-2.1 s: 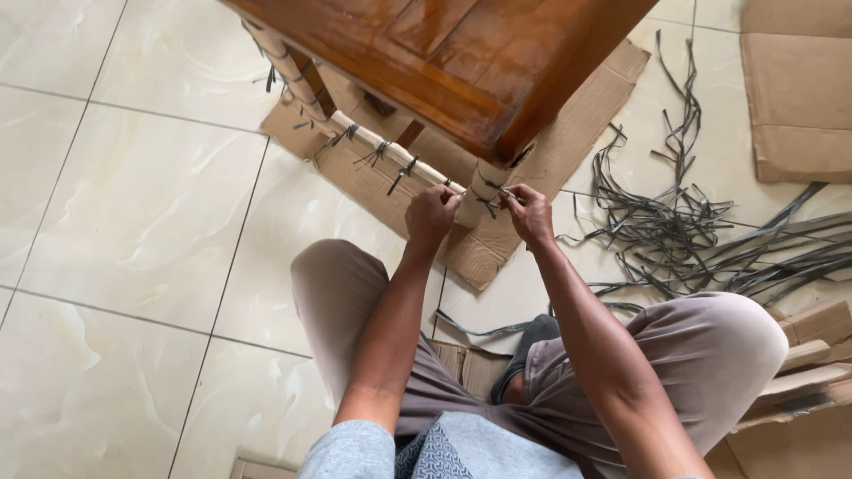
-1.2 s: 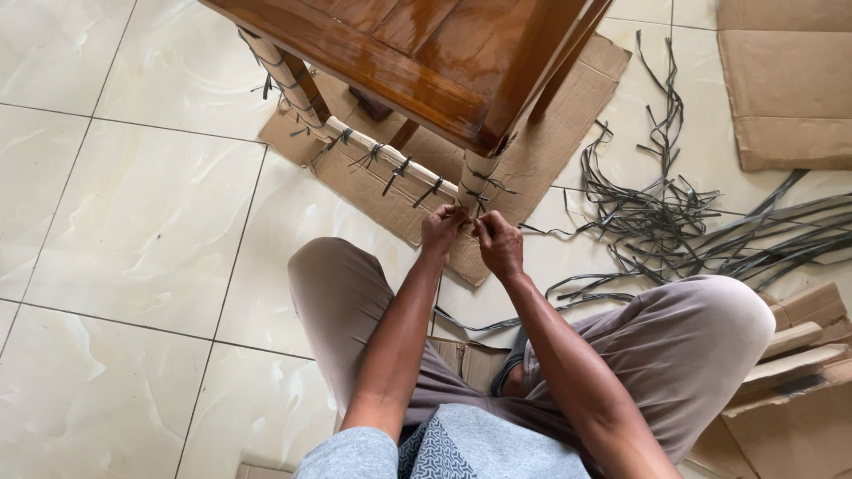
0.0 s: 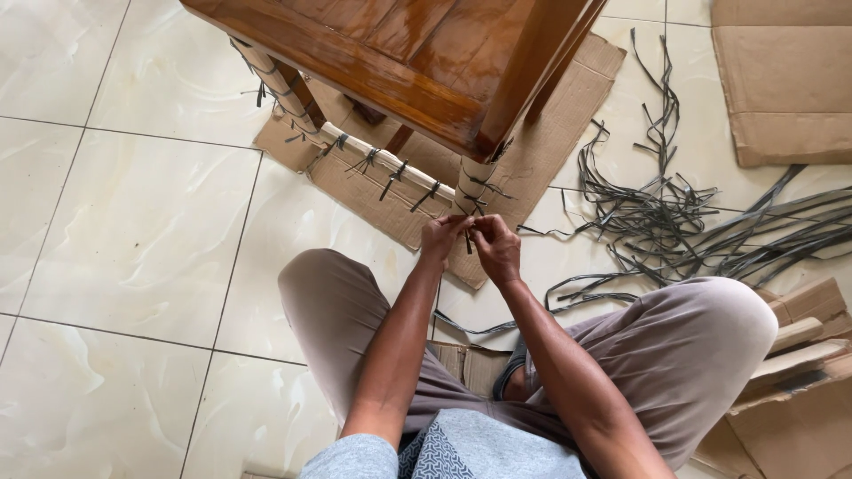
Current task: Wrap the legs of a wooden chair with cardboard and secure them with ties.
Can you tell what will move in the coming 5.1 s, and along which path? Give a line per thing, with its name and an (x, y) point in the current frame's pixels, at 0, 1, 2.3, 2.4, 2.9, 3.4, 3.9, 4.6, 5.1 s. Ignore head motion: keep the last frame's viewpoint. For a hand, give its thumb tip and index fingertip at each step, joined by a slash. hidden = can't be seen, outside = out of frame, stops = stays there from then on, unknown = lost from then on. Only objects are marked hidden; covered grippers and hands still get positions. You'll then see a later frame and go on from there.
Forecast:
left hand: (475, 221)/(468, 219) (468, 228)/(464, 225) (464, 230)/(462, 231) (465, 229)/(461, 231) (445, 218)/(460, 226) (464, 225)/(464, 224) (469, 230)/(466, 221) (460, 230)/(458, 232) (456, 230)/(455, 230)

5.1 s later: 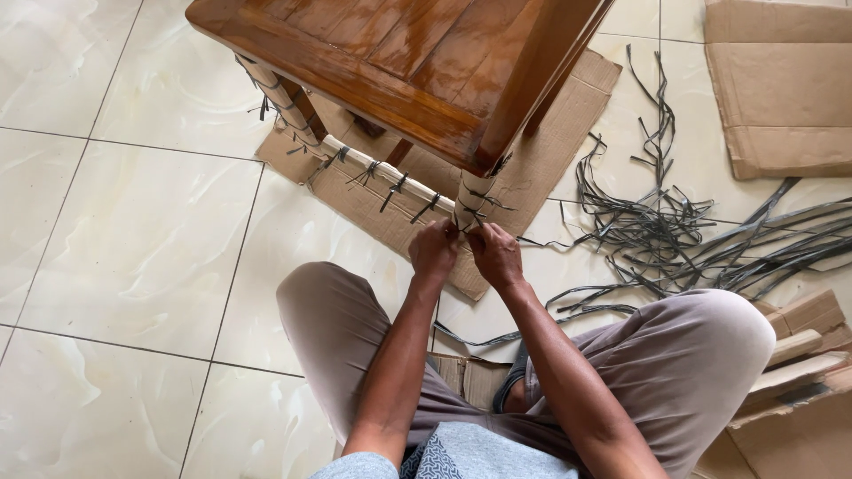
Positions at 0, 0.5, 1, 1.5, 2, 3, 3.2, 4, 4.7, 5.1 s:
right hand: (470, 236)/(472, 236) (484, 229)/(488, 230) (487, 230)/(485, 229) (478, 242)/(478, 237) (484, 234)/(486, 229) (470, 242)/(464, 231) (464, 239)/(466, 235) (466, 237)/(467, 234) (472, 237)/(470, 234) (477, 231)/(481, 230)

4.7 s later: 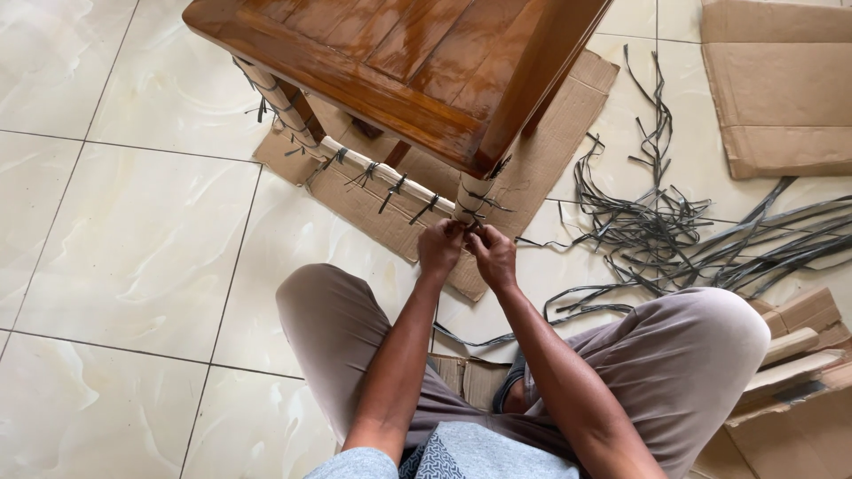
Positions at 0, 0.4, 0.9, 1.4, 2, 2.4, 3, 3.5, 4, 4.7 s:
right hand: (472, 236)/(470, 233) (477, 230)/(481, 229) (470, 232)/(470, 228) (469, 231)/(469, 227) (471, 228)/(473, 227) (473, 227)/(473, 228) (473, 236)/(474, 234) (473, 240)/(475, 241) (470, 243)/(473, 245) (477, 270)/(480, 270)

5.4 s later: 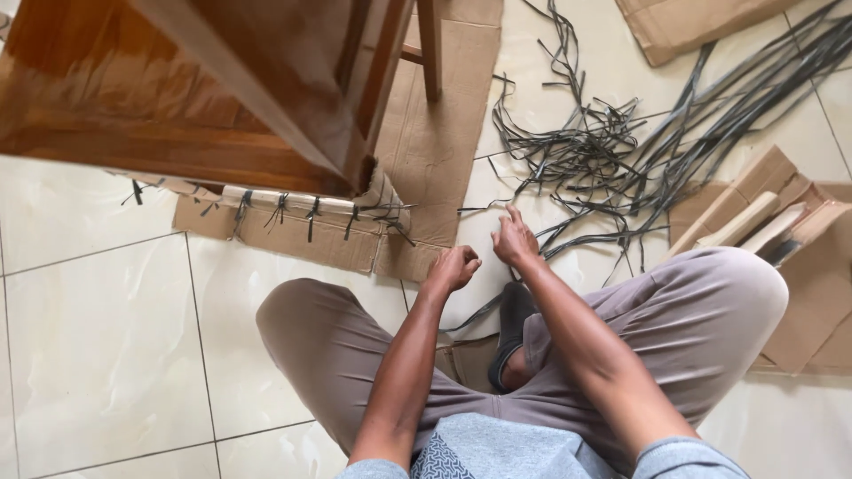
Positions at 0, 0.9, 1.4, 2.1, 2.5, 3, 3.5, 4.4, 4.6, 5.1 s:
dark plastic tie strip: (495, 204) (452, 224) (440, 255) (433, 261) (430, 261) (426, 254) (442, 191) (407, 199) (395, 209) (422, 231)
left hand: (476, 264)/(478, 262) (452, 236)/(447, 231) (437, 248)/(434, 247) (412, 244)/(422, 251) (400, 245)/(414, 256) (365, 251)/(382, 254) (358, 227)/(364, 227) (381, 233)/(373, 215) (372, 236)/(369, 214) (390, 246)/(388, 235)
right hand: (495, 234)/(502, 221) (465, 242)/(459, 231) (438, 273)/(444, 268) (434, 280)/(435, 286) (427, 290)/(432, 289) (435, 278)/(438, 276) (461, 223)/(464, 227) (387, 211)/(385, 199) (377, 229)/(364, 212) (437, 237)/(432, 224)

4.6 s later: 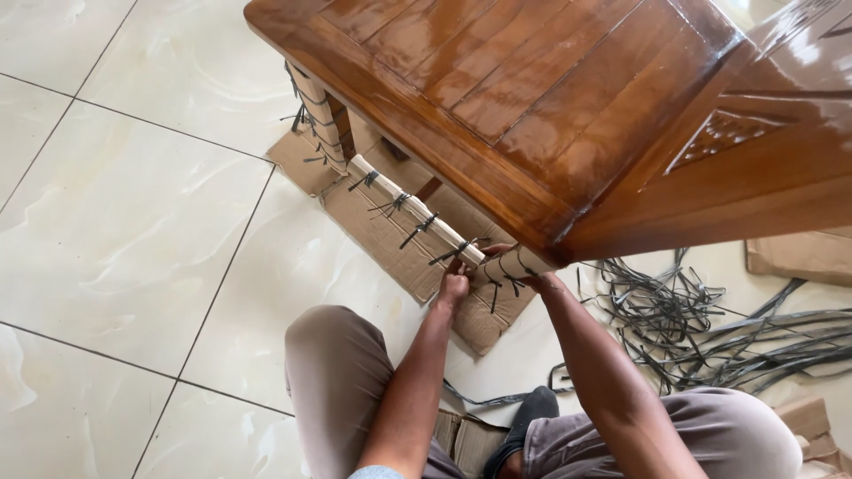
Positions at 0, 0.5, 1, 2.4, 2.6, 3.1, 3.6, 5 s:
dark plastic tie strip: (478, 246) (478, 274) (480, 286) (482, 310) (481, 317) (476, 330) (482, 321) (485, 313)
left hand: (465, 267)/(469, 244) (465, 280)/(467, 269) (467, 305)/(460, 297) (475, 314)/(469, 310) (475, 314)/(470, 313) (481, 316)/(476, 316) (484, 317)/(478, 317) (478, 316)/(470, 318)
right hand: (497, 273)/(482, 247) (502, 292)/(501, 277) (502, 295)/(502, 291) (492, 343)/(491, 342) (487, 354)/(486, 352) (477, 366)/(474, 361) (491, 345)/(488, 339) (488, 326)/(487, 320)

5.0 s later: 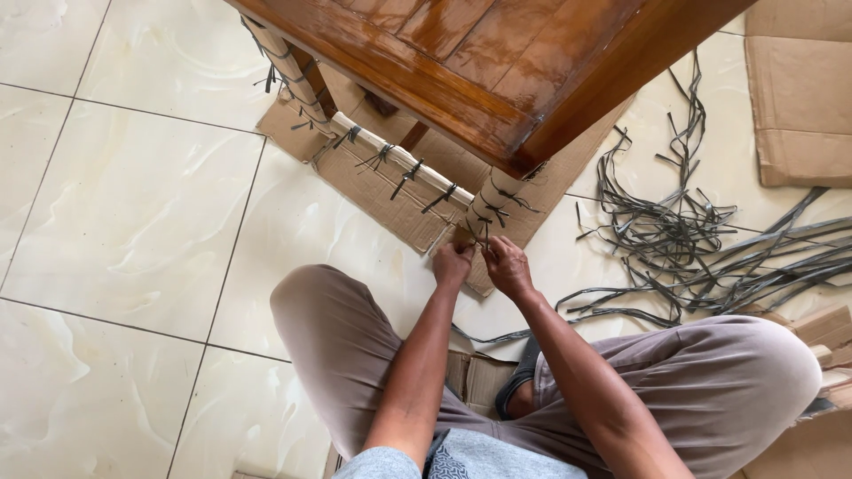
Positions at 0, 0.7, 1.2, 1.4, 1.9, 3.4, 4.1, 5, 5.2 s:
left hand: (473, 248)/(466, 253) (464, 229)/(468, 235) (475, 235)/(477, 235) (470, 246)/(470, 245) (475, 244)/(472, 248) (479, 250)/(476, 248) (481, 248)/(476, 248) (458, 227)/(463, 226) (462, 227)/(467, 226)
right hand: (480, 250)/(479, 244) (476, 244)/(479, 244) (475, 240)/(477, 238) (477, 246)/(473, 243) (488, 242)/(488, 237) (494, 253)/(498, 253) (479, 242)/(481, 239) (478, 234)/(479, 232) (477, 233)/(477, 231)

